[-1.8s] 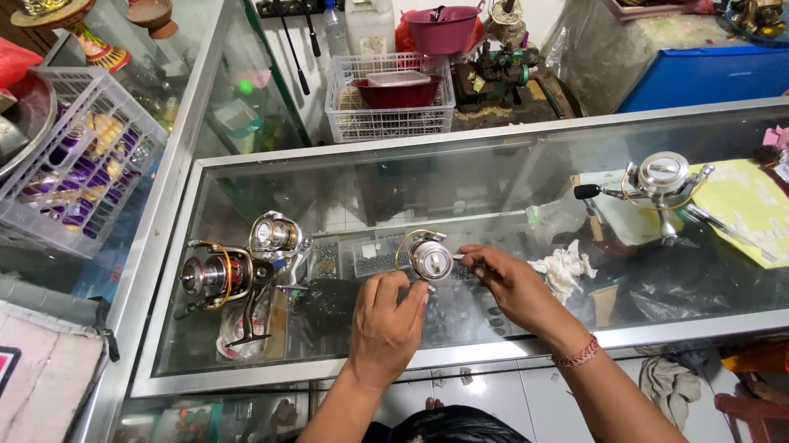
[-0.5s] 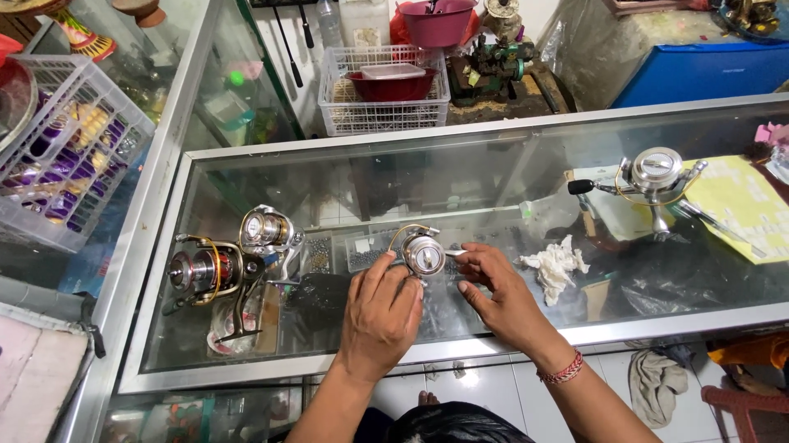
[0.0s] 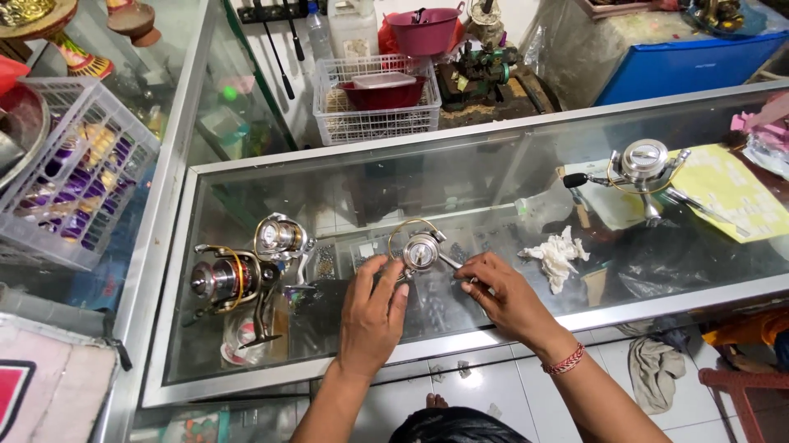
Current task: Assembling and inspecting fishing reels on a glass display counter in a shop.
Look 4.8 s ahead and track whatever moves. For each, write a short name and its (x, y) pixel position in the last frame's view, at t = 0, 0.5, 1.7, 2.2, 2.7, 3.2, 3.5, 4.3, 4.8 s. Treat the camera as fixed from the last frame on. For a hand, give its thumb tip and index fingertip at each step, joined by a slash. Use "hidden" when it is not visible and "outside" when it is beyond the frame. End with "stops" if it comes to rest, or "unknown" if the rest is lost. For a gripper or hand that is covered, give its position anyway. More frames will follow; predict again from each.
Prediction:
silver spinning reel with gold bail: (422, 252) (420, 252) (486, 251) (470, 266) (433, 308) (423, 313) (415, 315) (419, 319) (412, 323)
reel crank handle with black knob: (402, 278) (397, 275) (434, 301) (428, 320) hidden hidden hidden hidden hidden
left hand: (403, 287)/(399, 263) (395, 285)/(389, 263) (425, 329)/(425, 323) (436, 341)/(425, 299) (439, 337)/(440, 297) (446, 337)/(435, 302) (437, 332)/(447, 313) (444, 339)/(440, 310) (443, 341)/(434, 313)
right hand: (462, 287)/(455, 279) (460, 284)/(455, 285) (505, 305)/(528, 336) (465, 335)/(498, 364) (434, 421)/(426, 391) (453, 403)/(433, 399) (486, 335)/(476, 322) (452, 349)/(468, 351) (457, 337)/(464, 350)

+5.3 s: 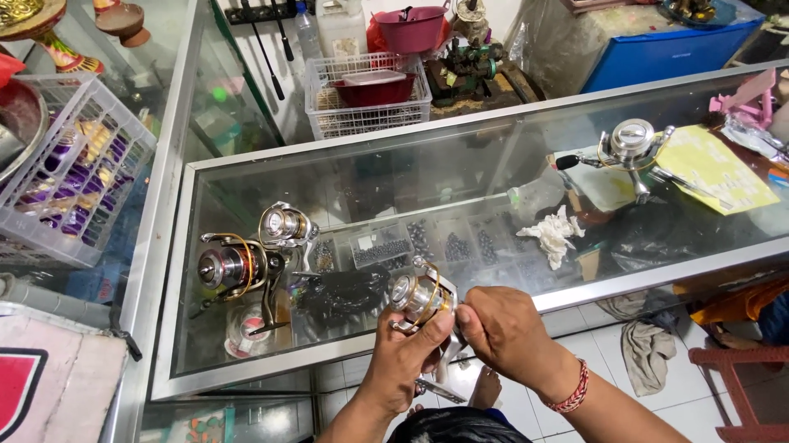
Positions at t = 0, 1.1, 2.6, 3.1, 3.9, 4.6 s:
silver spinning reel with gold bail: (422, 300) (429, 300) (410, 289) stops
small silver screw cap: hidden (468, 321) (443, 303) (442, 305) (440, 308) (446, 304)
left hand: (448, 319)/(430, 306) (452, 316)/(451, 325) (423, 304)/(405, 296) (424, 301)/(421, 294) (423, 303)/(422, 305) (432, 309)/(426, 295)
right hand: (462, 311)/(477, 326) (464, 329)/(470, 317) (443, 306)/(432, 294) (441, 306)/(431, 296) (441, 310)/(437, 298) (451, 308)/(443, 296)

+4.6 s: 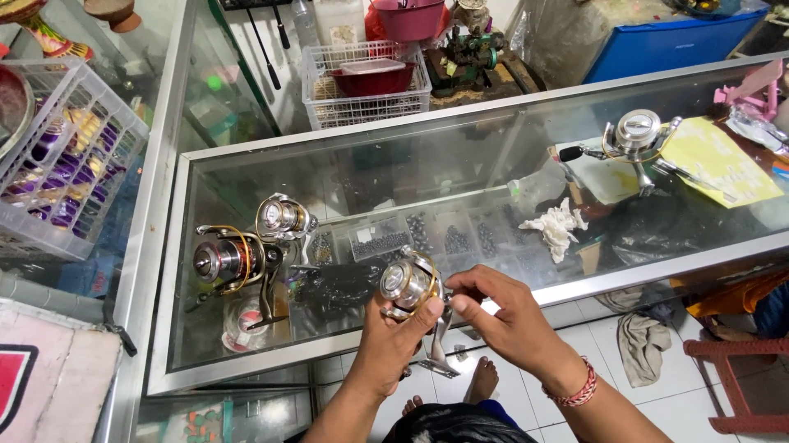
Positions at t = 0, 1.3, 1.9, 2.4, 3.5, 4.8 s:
silver spinning reel with gold bail: (412, 288) (436, 253) stops
left hand: (435, 302)/(429, 288) (455, 267)/(435, 233) stops
right hand: (455, 301)/(446, 289) (453, 255)/(452, 231) (452, 265)/(449, 231) (452, 265)/(454, 230) (458, 261)/(459, 230) (450, 252)/(446, 246)

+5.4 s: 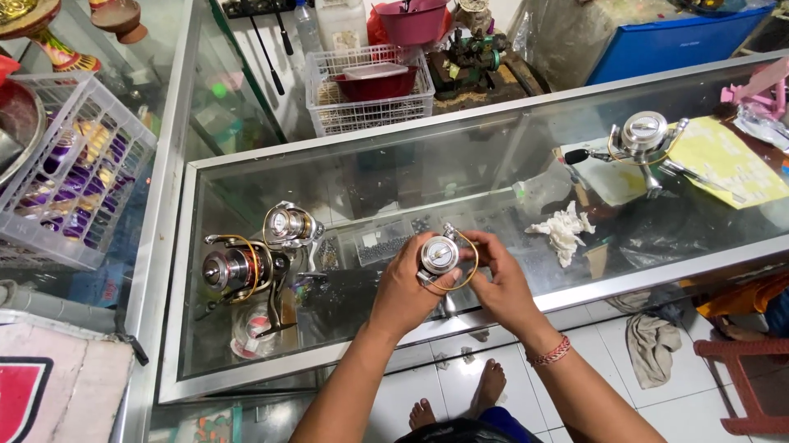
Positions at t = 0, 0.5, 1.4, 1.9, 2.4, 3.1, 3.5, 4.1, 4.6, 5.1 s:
right hand: (470, 272)/(461, 230) (452, 269)/(452, 252) (454, 259)/(451, 252) (457, 261)/(452, 253) (460, 264)/(457, 249) (454, 256)/(449, 252) (459, 252)/(450, 246) (458, 257)/(454, 238) (458, 255)/(454, 238) (457, 252)/(450, 247)

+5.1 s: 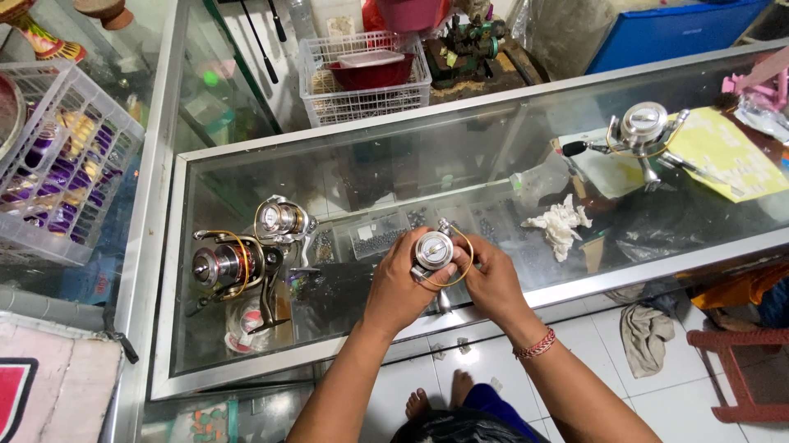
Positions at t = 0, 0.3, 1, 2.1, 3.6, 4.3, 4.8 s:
silver spinning reel with gold bail: (435, 253) (436, 252) (462, 239) (443, 232) (446, 236) (445, 240) (438, 241)
small silver screw cap: hidden hidden (487, 254) (469, 245) (470, 246) (474, 251) (491, 216)
left hand: (452, 269)/(430, 233) (457, 270)/(435, 232) (492, 255)/(471, 242) (481, 254)/(453, 231) (481, 252)/(453, 234) (482, 260)/(450, 236) (456, 251)/(445, 247)
right hand: (452, 247)/(445, 242) (448, 261)/(448, 245) (487, 260)/(486, 237) (467, 247)/(463, 239) (471, 248)/(467, 237) (468, 256)/(464, 239) (493, 224)/(487, 214)

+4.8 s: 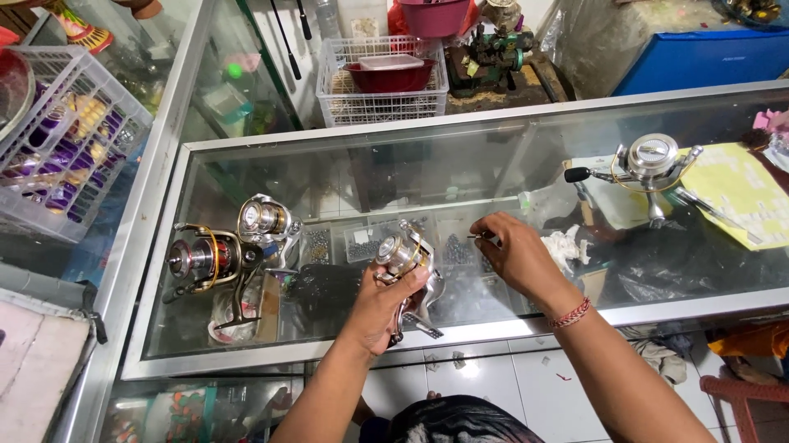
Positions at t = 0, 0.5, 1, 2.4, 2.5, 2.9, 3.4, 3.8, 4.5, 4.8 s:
silver spinning reel with gold bail: (406, 261) (399, 251) (442, 245) (420, 236) stops
reel crank handle with black knob: (398, 327) (412, 319) (424, 311) (413, 302) (414, 300) (384, 285) (393, 287) (407, 296) (410, 306) (407, 307)
left hand: (427, 272)/(419, 265) (425, 262)/(403, 241) (425, 280)/(423, 261) (425, 310)/(423, 290) (423, 309)/(422, 290) (384, 292)/(388, 276) (394, 295)/(395, 280) (415, 302)/(413, 285) (413, 291)/(413, 281) (414, 292)/(414, 283)
right hand: (477, 246)/(472, 234) (451, 330)/(423, 307) (450, 293)/(475, 323) (429, 274)/(446, 283) (429, 278)/(445, 281) (432, 290)/(436, 269) (447, 292)/(444, 264) (438, 294)/(437, 276) (518, 269)/(522, 247) (532, 263)/(534, 242)

